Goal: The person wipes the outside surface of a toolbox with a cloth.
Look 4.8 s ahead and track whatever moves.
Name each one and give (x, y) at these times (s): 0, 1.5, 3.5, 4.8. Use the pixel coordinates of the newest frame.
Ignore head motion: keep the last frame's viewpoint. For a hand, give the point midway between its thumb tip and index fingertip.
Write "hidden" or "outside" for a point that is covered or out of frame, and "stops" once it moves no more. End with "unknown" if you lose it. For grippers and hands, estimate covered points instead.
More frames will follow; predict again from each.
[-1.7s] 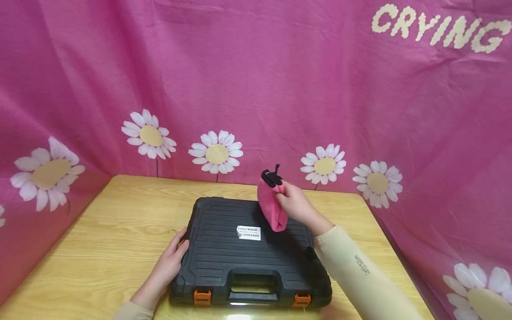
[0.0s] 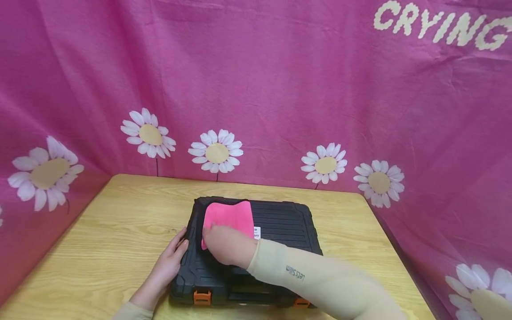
pink cloth with black trim: (228, 222) (229, 253) (246, 199) (251, 248)
right hand: (215, 240) (221, 270) (241, 202) (245, 263)

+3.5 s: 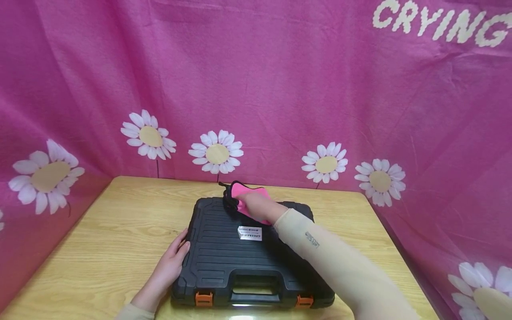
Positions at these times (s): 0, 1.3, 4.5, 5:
pink cloth with black trim: (247, 199) (252, 249) hidden (278, 236)
right hand: (242, 203) (246, 263) unknown

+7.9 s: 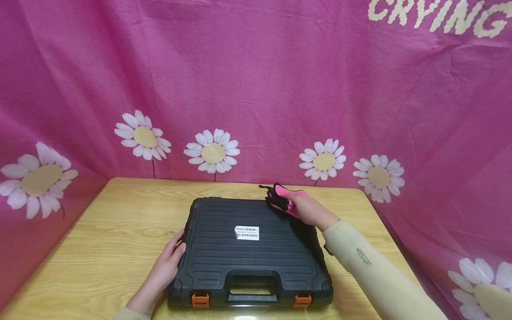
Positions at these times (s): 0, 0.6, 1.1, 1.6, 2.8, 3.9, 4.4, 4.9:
pink cloth with black trim: (288, 200) (290, 203) (296, 223) (301, 253) (300, 266) (335, 219) (344, 222) (353, 224)
right hand: (278, 199) (280, 207) (287, 231) (288, 255) (295, 282) (352, 207) unknown

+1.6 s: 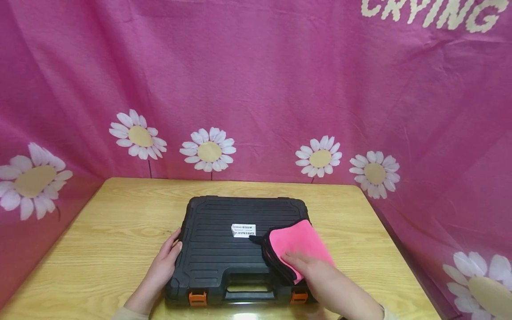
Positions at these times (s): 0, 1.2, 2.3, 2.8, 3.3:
pink cloth with black trim: (298, 250) (296, 263) (331, 216) (341, 218) (349, 220)
right hand: (284, 252) (291, 279) (348, 203) unknown

